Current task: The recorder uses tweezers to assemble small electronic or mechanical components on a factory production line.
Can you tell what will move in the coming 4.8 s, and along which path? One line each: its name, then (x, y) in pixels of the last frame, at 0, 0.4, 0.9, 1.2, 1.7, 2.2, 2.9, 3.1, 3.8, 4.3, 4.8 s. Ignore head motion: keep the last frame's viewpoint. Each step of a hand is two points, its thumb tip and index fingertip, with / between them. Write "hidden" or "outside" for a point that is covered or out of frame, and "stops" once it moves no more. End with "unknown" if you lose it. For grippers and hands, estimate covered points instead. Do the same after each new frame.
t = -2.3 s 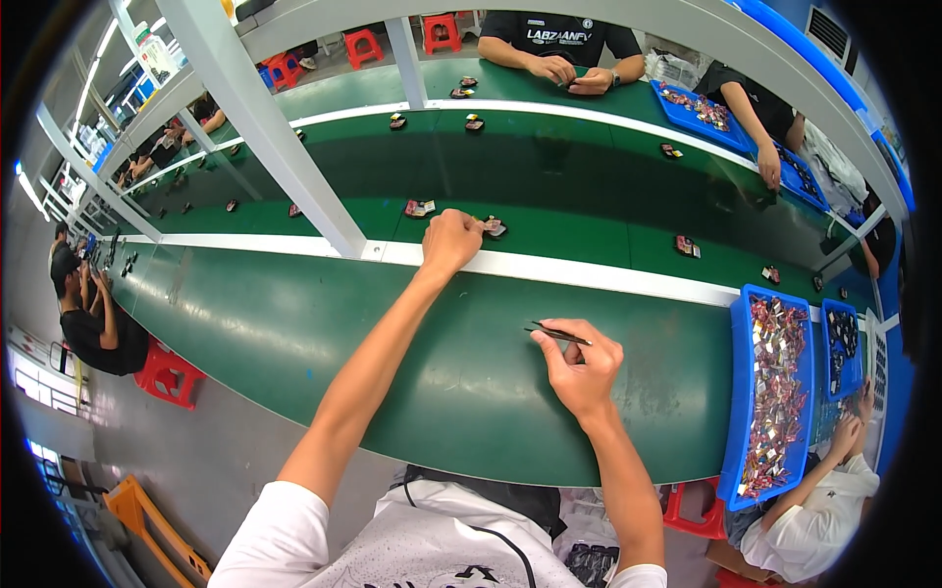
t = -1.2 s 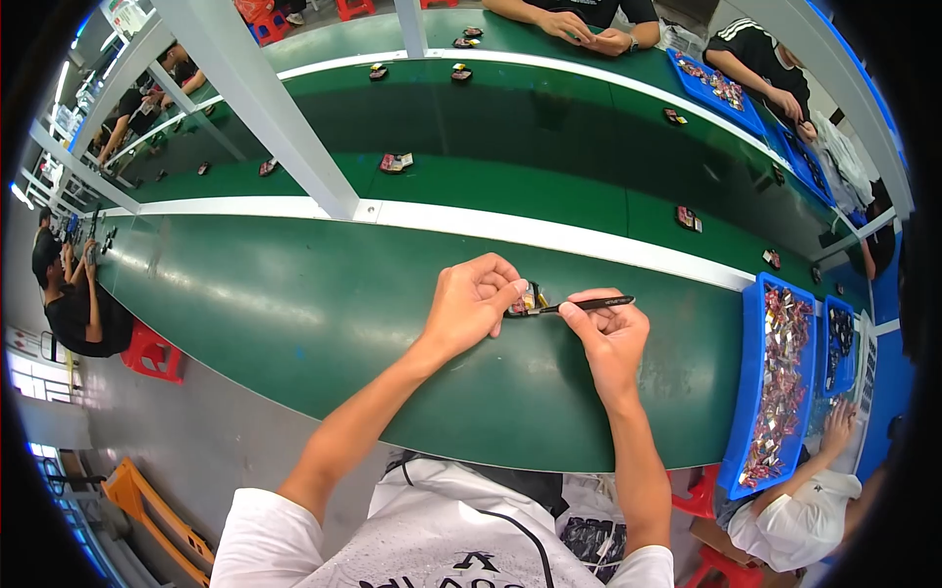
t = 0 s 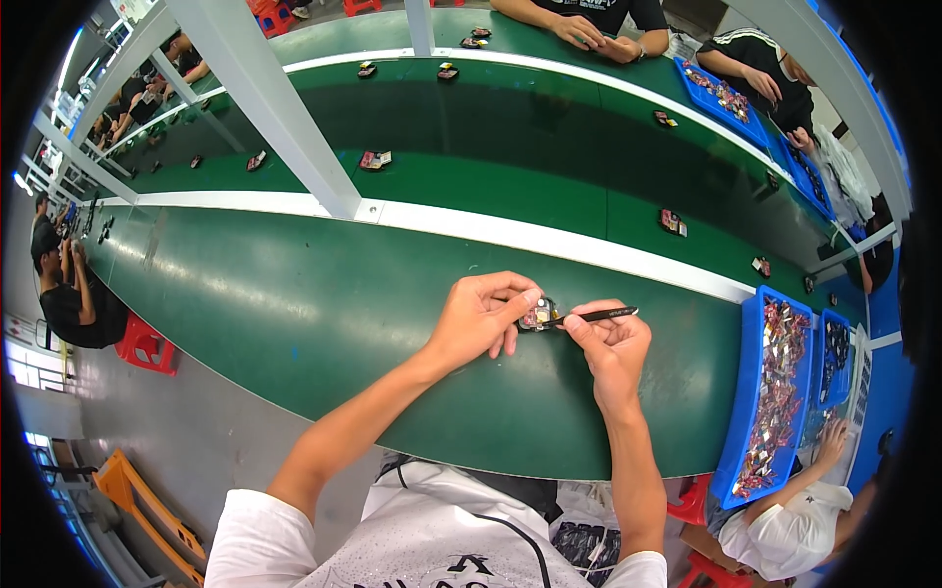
black tweezers: (598, 315) (604, 328) (610, 330) (614, 333) (618, 330) (620, 337) (625, 343) (627, 345) (637, 353) (625, 357) (629, 357)
small black electronic module: (539, 313) (550, 311) (559, 309) (565, 309) (570, 312) (580, 319) (591, 329) (594, 330) stops
left hand: (531, 296)/(536, 297) (540, 292)/(551, 295) (544, 298)/(554, 288) (548, 297)/(557, 287) (552, 300)/(560, 288) (559, 301)/(569, 296) (571, 310)/(579, 305) (573, 310)/(581, 305) (585, 322)/(588, 311) (582, 319)/(580, 310) (583, 321)/(581, 316)
right hand: (571, 320)/(576, 310) (571, 324)/(579, 320) (579, 325)/(587, 321) (582, 325)/(590, 322) (588, 327)/(594, 322) (590, 333)/(598, 326) (595, 340)/(604, 333) (597, 342)/(606, 335) (604, 346)/(612, 345) stops

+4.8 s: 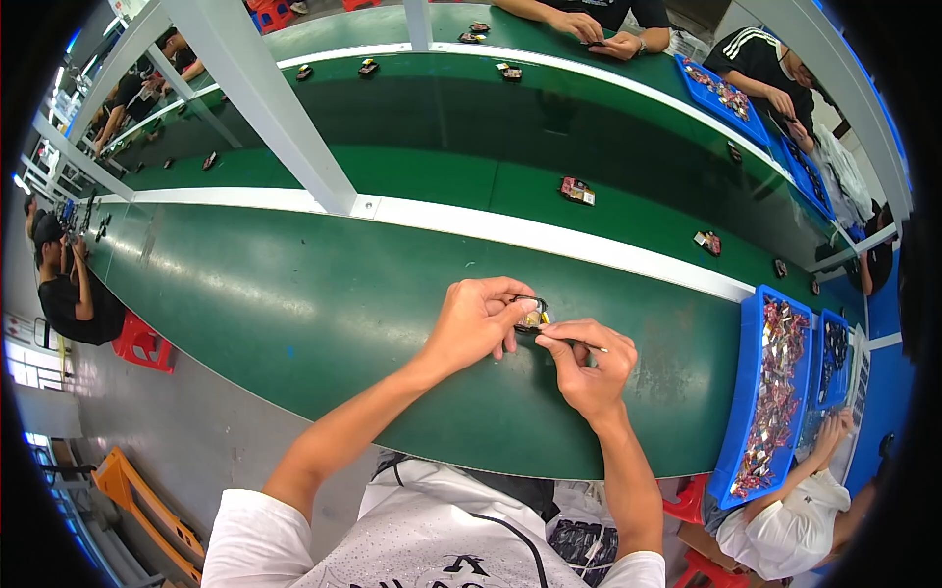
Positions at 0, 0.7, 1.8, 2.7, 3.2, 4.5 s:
black tweezers: (573, 341) (564, 338) (580, 331) (617, 332) (626, 327) (652, 330)
small black electronic module: (530, 313) (532, 313) (428, 154) stops
small black electronic module: (575, 190) (575, 190) (547, 184) (580, 322) (605, 325) (650, 329)
left hand: (529, 304)/(530, 300) (525, 297)/(527, 289) (530, 177)/(518, 177) (552, 306)/(547, 298) (567, 310)/(568, 300) (588, 309)/(595, 302)
right hand: (545, 333)/(551, 331) (543, 332)/(549, 328) (557, 327)/(572, 319) (589, 331)/(596, 323) (600, 328)/(606, 319) (622, 328)/(630, 322)

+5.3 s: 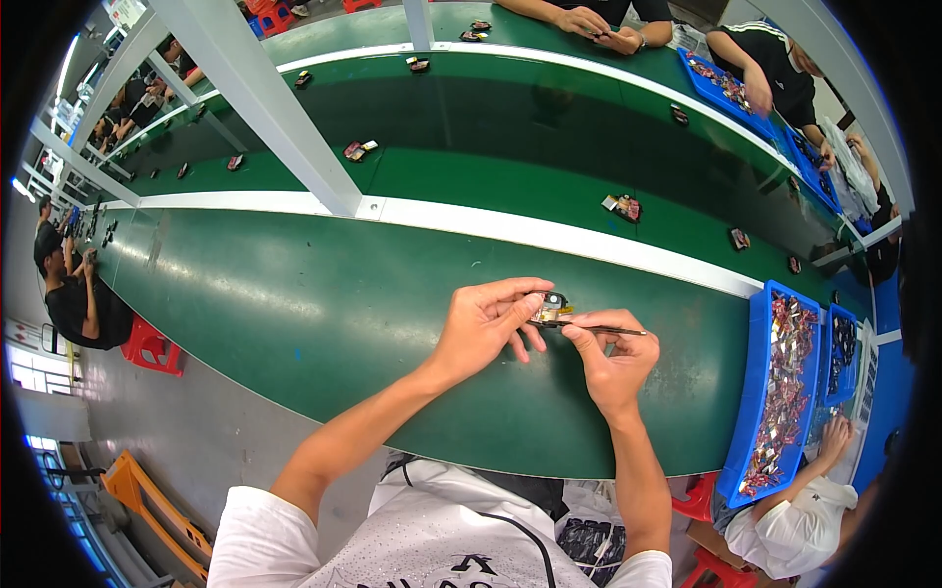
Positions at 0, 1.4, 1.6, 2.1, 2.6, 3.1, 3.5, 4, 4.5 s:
black tweezers: (603, 329) (615, 345) (610, 349) (618, 348) (623, 348) (626, 350) (630, 349) (649, 339) (658, 331)
small black electronic module: (549, 309) (578, 316) (580, 320) (590, 324) (596, 326) (603, 331) (609, 334) (613, 259) (545, 214)
left hand: (536, 297)/(550, 286) (565, 314)/(571, 294) (567, 313)/(572, 299) (569, 309)/(577, 302) (576, 313)/(581, 305) (580, 310)/(583, 310) (585, 318)/(587, 314) (580, 248)/(575, 243) (470, 136)/(434, 118)
right hand: (568, 322)/(576, 321) (586, 336)/(592, 333) (585, 338)/(591, 337) (591, 342)/(599, 338) (595, 342)/(603, 340) (599, 345)/(609, 343) (606, 346)/(614, 342) (627, 333)/(639, 327) (636, 329)/(650, 322)

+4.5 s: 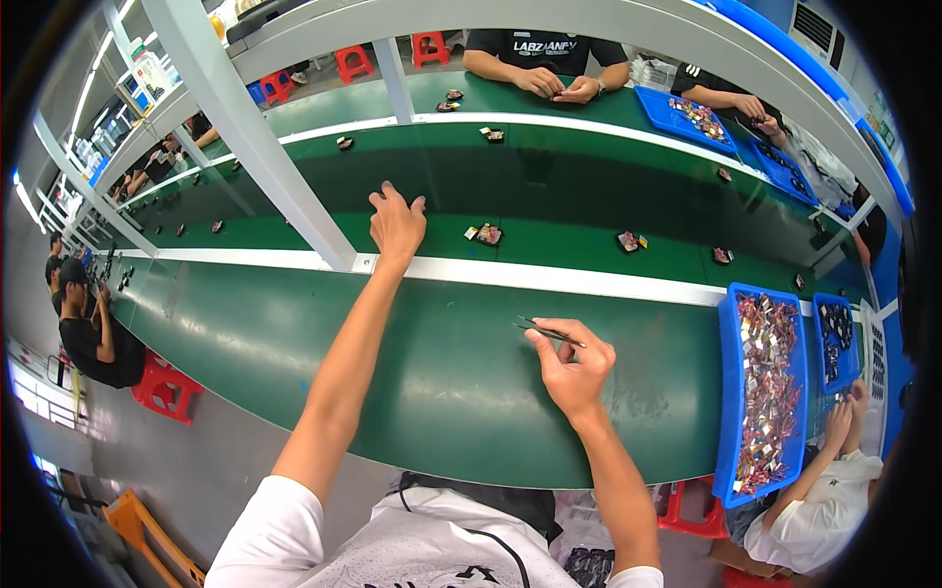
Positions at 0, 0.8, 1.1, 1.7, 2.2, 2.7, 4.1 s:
black tweezers: (552, 334) (540, 346) (542, 344) (572, 338) (563, 341) (567, 334) (573, 343)
small black electronic module: (450, 259) (376, 225) stops
small black electronic module: (486, 234) (469, 222) (468, 223) (495, 341) (499, 335) (506, 333) (516, 330)
left hand: (416, 198)/(388, 186) (469, 217)/(456, 228) (469, 223)/(464, 230) (508, 333)/(508, 333) (511, 327)/(512, 327) (516, 326)/(517, 324) (521, 326)/(531, 319)

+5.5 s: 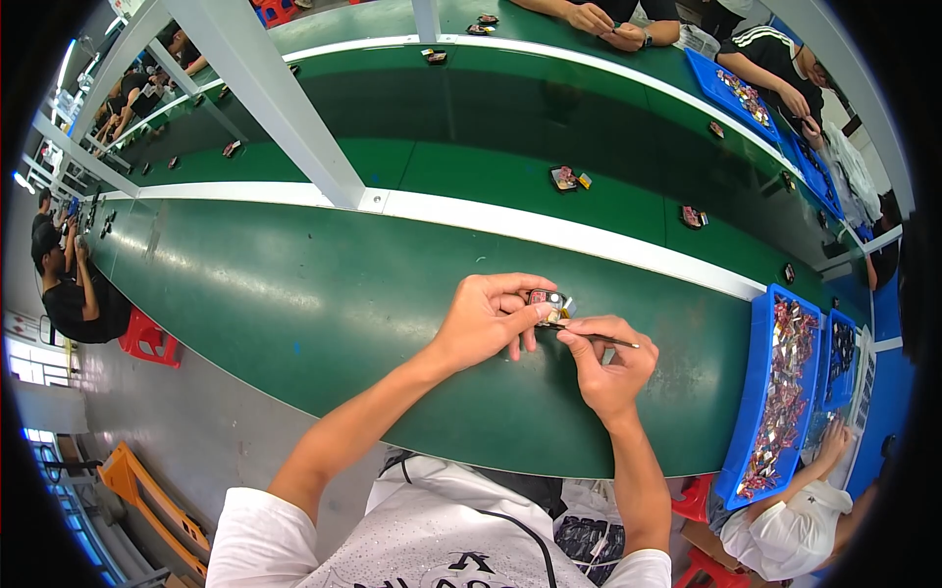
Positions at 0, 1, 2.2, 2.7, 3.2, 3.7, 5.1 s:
black tweezers: (598, 337) (607, 311) (587, 312) (575, 314) (577, 308) (575, 306) (579, 315)
small black electronic module: (549, 307) (493, 188) (285, 134) stops
small black electronic module: (568, 178) (568, 178) (481, 257) (504, 301) (510, 306) (510, 305) (515, 293)
left hand: (546, 306)/(553, 290) (485, 185)/(489, 178) (479, 245)/(480, 243) (499, 286)/(502, 277) (505, 296)/(509, 283) (505, 295)/(512, 288) (505, 304)/(517, 275)
right hand: (565, 328)/(573, 326) (579, 308)/(594, 301) (556, 311)/(568, 308) (544, 313)/(552, 309) stops

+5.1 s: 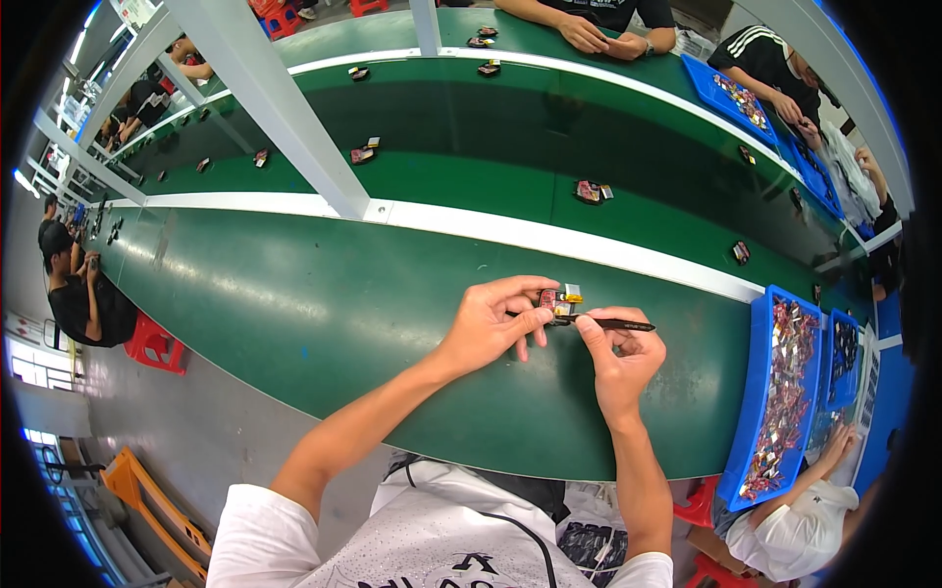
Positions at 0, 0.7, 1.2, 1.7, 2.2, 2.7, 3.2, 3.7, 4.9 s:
black tweezers: (614, 323) (607, 327) (604, 328) (610, 322) (603, 327) (602, 328) (589, 334) (583, 334) (579, 338)
small black electronic module: (556, 304) (552, 304) (550, 302) (549, 303) (550, 303) (548, 302) (540, 313) stops
left hand: (545, 314)/(555, 286) (539, 301)/(548, 286) (535, 297)/(546, 282) (535, 297)/(545, 286) (534, 293)/(546, 285) (531, 291)/(543, 282) (525, 293)/(538, 293) stops
right hand: (584, 319)/(592, 315) (577, 321)/(584, 318) (574, 321)/(584, 318) (580, 317)/(590, 312) (572, 319)/(581, 317) (571, 320)/(580, 318) (557, 326)/(565, 322) (555, 324)/(562, 321) (547, 328)/(556, 325)

